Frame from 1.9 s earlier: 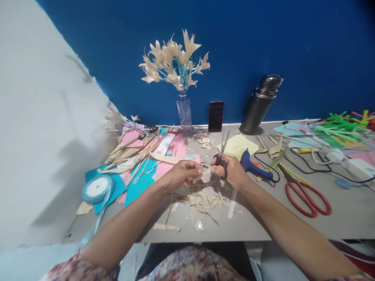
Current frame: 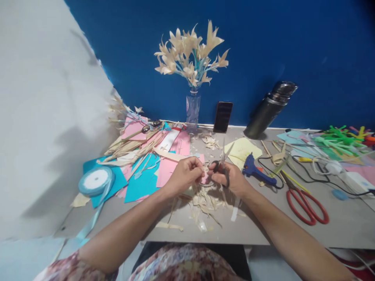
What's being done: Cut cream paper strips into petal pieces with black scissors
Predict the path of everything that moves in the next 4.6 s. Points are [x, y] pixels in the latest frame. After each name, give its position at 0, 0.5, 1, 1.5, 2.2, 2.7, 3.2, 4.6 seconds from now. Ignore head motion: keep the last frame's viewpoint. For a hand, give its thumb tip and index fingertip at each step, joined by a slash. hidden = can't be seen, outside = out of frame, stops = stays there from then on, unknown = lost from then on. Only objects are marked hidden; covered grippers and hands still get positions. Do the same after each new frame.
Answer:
black-handled scissors: [223, 162] [230, 162] [221, 178] [224, 172] [221, 168] [222, 169] [219, 169] [216, 175]
left hand: [204, 171]/[202, 172] [211, 176]/[211, 178] [206, 180]/[208, 184] [209, 178]/[209, 181] [205, 177]/[208, 178] [206, 177]/[208, 182] [202, 179]/[206, 179] [205, 180]/[203, 189]
right hand: [210, 177]/[210, 170] [216, 171]/[218, 169] [213, 181]/[214, 179] [213, 177]/[215, 176] [213, 177]/[214, 177] [213, 177]/[214, 176] [214, 179]/[214, 178] [212, 181]/[212, 179]

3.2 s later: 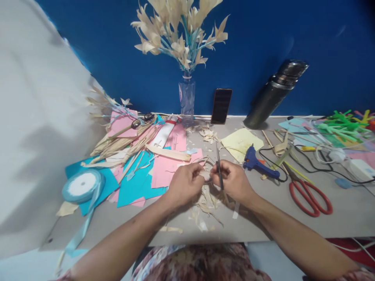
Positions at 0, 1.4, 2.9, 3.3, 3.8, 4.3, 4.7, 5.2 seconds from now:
black-handled scissors: [219, 165] [216, 171] [227, 157] [225, 186] [228, 158] [226, 161] [221, 161] [208, 173]
small cream paper strip: [207, 176] [208, 176] [208, 168] [208, 172] [207, 171] [206, 169] [204, 163] [192, 154]
left hand: [200, 177]/[205, 176] [204, 178]/[202, 187] [203, 167]/[202, 176] [206, 167]/[205, 177] [207, 166]/[203, 173] [209, 171]/[203, 173] [207, 165]/[201, 168] [195, 157]/[188, 160]
right hand: [213, 177]/[213, 175] [212, 178]/[212, 176] [214, 168]/[216, 163] [219, 173]/[215, 173] [213, 171]/[216, 166] [209, 173]/[213, 168] [208, 173]/[210, 171] [205, 184]/[202, 189]

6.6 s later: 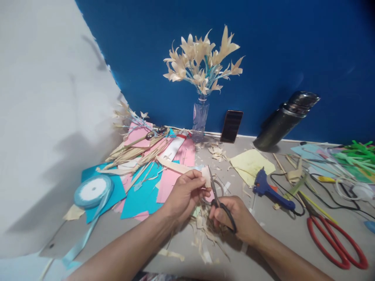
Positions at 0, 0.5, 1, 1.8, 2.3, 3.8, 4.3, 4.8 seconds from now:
black-handled scissors: [216, 197] [215, 197] [215, 196] [215, 198] [215, 197] hidden [321, 230] [263, 216]
small cream paper strip: [206, 176] [205, 176] [204, 177] [203, 177] [205, 179] hidden [272, 231] [226, 217]

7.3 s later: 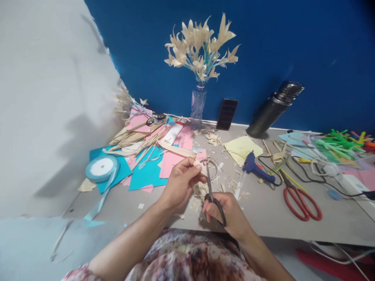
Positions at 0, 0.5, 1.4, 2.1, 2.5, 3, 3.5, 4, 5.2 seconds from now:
black-handled scissors: [210, 192] [209, 192] [228, 171] [229, 176] [226, 171] [222, 173] [211, 179] [200, 195] [226, 174]
small cream paper strip: [199, 165] [198, 166] [205, 175] [206, 184] [204, 176] [201, 173] [194, 169] [190, 167] [209, 193]
left hand: [204, 167]/[196, 170] [203, 166]/[198, 170] [208, 176]/[203, 178] [207, 187]/[201, 191] [205, 182]/[201, 187] [207, 180]/[200, 182] [199, 174]/[192, 178] [194, 170]/[189, 176] [209, 193]/[205, 194]
right hand: [204, 205]/[205, 216] [203, 208]/[209, 220] [205, 178]/[209, 172] [206, 183]/[208, 178] [204, 179]/[207, 177] [204, 181]/[207, 176] [197, 193]/[200, 192] [191, 214]/[192, 218] [211, 194]/[212, 188]

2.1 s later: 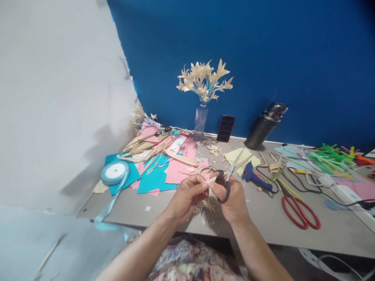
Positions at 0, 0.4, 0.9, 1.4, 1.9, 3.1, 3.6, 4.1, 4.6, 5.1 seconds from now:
black-handled scissors: [229, 176] [226, 173] [223, 175] [213, 179] [204, 193] [226, 175] [225, 172] [205, 187] stops
small cream paper strip: [209, 183] [207, 176] [205, 175] [199, 170] [195, 168] [211, 191] [207, 173] [203, 167] stops
left hand: [210, 184]/[205, 188] [209, 180]/[204, 186] [210, 180]/[204, 182] [203, 174]/[197, 178] [199, 170]/[195, 176] [212, 190]/[208, 192] [206, 174]/[203, 181] [203, 169]/[199, 176] stops
right hand: [209, 182]/[211, 178] [208, 179]/[209, 178] [207, 181]/[209, 178] [202, 190]/[204, 192] [197, 206]/[197, 215] [213, 192]/[214, 187] [211, 182]/[212, 184] [197, 195]/[201, 205] [197, 196]/[202, 206] [197, 197]/[203, 208]

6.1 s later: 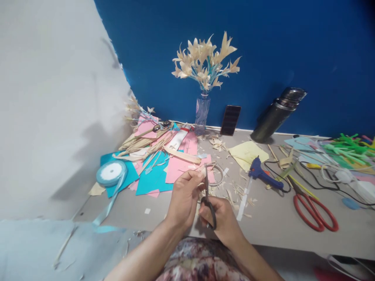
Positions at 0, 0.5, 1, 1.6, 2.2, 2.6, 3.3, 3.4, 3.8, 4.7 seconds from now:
black-handled scissors: [207, 195] [229, 188] [237, 181] [237, 182] [212, 206] [211, 207] [236, 183] [236, 183] [235, 181] [214, 201]
small cream paper strip: [203, 172] [207, 187] [212, 191] [210, 181] [196, 178] [196, 179] [210, 186] [210, 184] [209, 183] [203, 179]
left hand: [204, 174]/[200, 180] [208, 183]/[204, 187] [212, 191]/[206, 194] [212, 182]/[208, 186] [203, 184]/[197, 185] [201, 183]/[196, 185] [206, 182]/[206, 189] [207, 183]/[207, 189] [208, 183]/[206, 187] [206, 184]/[201, 187]
right hand: [199, 209]/[204, 219] [213, 193]/[214, 194] [217, 188]/[218, 184] [215, 187]/[217, 187] [210, 226]/[213, 232] [204, 226]/[212, 233] [211, 190]/[215, 189] [212, 188]/[216, 187] [213, 189]/[216, 186] [212, 219]/[213, 227]

